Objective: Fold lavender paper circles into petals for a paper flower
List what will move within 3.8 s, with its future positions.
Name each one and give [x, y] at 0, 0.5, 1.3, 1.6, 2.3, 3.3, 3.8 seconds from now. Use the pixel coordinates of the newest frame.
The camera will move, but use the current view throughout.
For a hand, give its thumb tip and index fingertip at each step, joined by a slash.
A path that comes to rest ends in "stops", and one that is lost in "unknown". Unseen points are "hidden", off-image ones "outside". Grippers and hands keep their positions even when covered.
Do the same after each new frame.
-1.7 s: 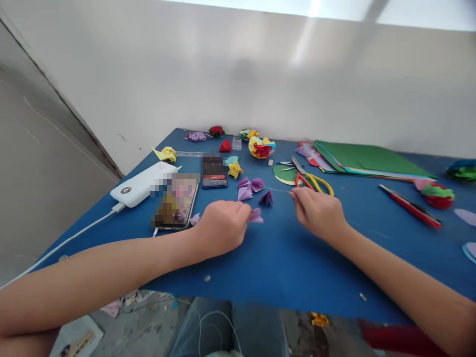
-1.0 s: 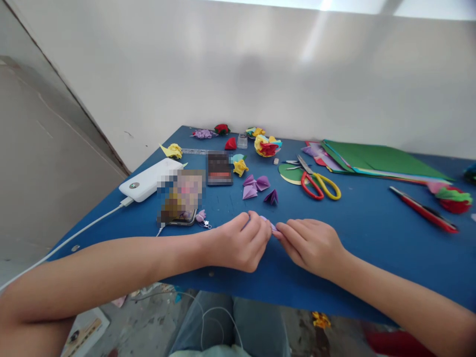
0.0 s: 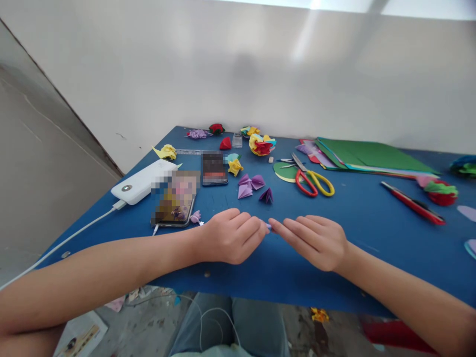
left hand: [263, 236]/[263, 227] [264, 246]/[270, 234] [262, 238]/[264, 231] [264, 239]/[263, 236] [265, 237]/[267, 231] [263, 240]/[266, 232] [262, 240]/[268, 229]
right hand: [285, 236]/[273, 225] [281, 239]/[273, 229] [287, 242]/[274, 231] [286, 255]/[272, 239] [292, 254]/[275, 233] [291, 254]/[276, 233] [282, 244]/[272, 226]

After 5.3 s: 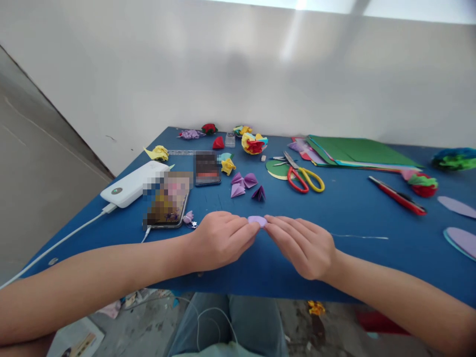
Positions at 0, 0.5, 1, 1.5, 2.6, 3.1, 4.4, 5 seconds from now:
thin pale wire: [356, 236] [357, 239] [357, 240] [359, 239] [337, 214] [334, 215] [339, 214] [358, 235]

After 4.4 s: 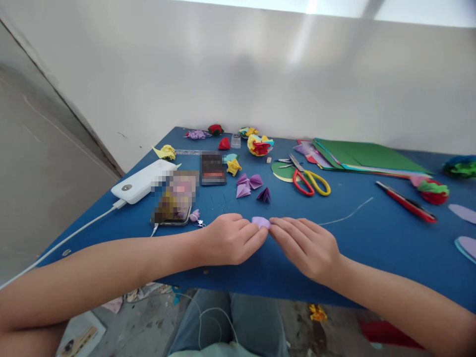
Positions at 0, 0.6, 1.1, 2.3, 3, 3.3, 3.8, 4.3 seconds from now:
thin pale wire: [346, 217] [366, 239] [353, 221] hidden hidden hidden hidden hidden
left hand: [261, 241]/[266, 231] [258, 238]/[265, 229] [260, 237]/[265, 228] [261, 247]/[264, 233] [264, 251]/[266, 234] [263, 243]/[259, 237] [263, 246]/[266, 235] [263, 242]/[261, 234]

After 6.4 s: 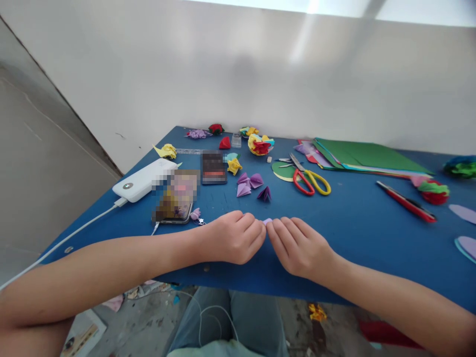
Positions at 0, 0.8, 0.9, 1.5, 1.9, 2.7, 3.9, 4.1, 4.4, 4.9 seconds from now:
light lavender folded paper petal: [267, 222] hidden hidden hidden hidden [266, 199] [262, 246] [262, 235] [263, 235] [261, 232]
darker purple folded paper petal: [265, 194] [265, 194] [265, 194] [265, 194] [265, 194] hidden [262, 233] [257, 221] stops
thin pale wire: [349, 223] [358, 237] [357, 228] [281, 183] [273, 191] [257, 208] [268, 260] [258, 250] [330, 215] [328, 211]
left hand: [263, 237]/[258, 231] [263, 231]/[260, 226] [263, 231]/[260, 226] [236, 202]/[233, 209] [243, 204]/[233, 207] [260, 229]/[251, 219] [264, 237]/[259, 237] [261, 227]/[257, 226] [263, 228]/[258, 231] [260, 227]/[256, 219]
right hand: [273, 237]/[266, 226] [273, 230]/[267, 222] [272, 227]/[268, 220] [291, 190]/[293, 190] [286, 195]/[280, 189] [276, 202]/[273, 200] [272, 237]/[271, 231] [265, 256]/[270, 229] [266, 249]/[274, 236] [264, 239]/[276, 237]

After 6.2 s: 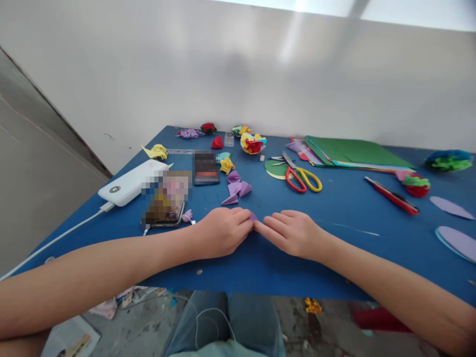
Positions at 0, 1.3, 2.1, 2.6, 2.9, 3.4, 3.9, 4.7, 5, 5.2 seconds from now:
light lavender folded paper petal: [254, 226] [256, 222] [256, 219] stops
darker purple folded paper petal: [252, 216] hidden hidden [242, 208] stops
thin pale wire: [348, 228] [367, 243] [360, 246] [355, 243] [352, 242] [348, 239] [350, 245] [344, 243] stops
left hand: [250, 231]/[246, 230] [250, 230]/[254, 224] [250, 233]/[254, 224] [251, 231]/[255, 223] [250, 230]/[254, 223] [250, 231]/[254, 223] stops

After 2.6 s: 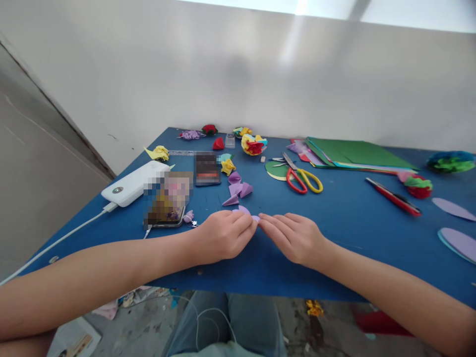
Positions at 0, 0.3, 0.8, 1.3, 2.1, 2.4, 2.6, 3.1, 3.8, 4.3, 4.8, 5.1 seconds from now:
thin pale wire: [355, 244] [352, 243] [348, 240] [350, 246] [344, 244] [344, 245] [344, 245] hidden hidden hidden [351, 247] [360, 253]

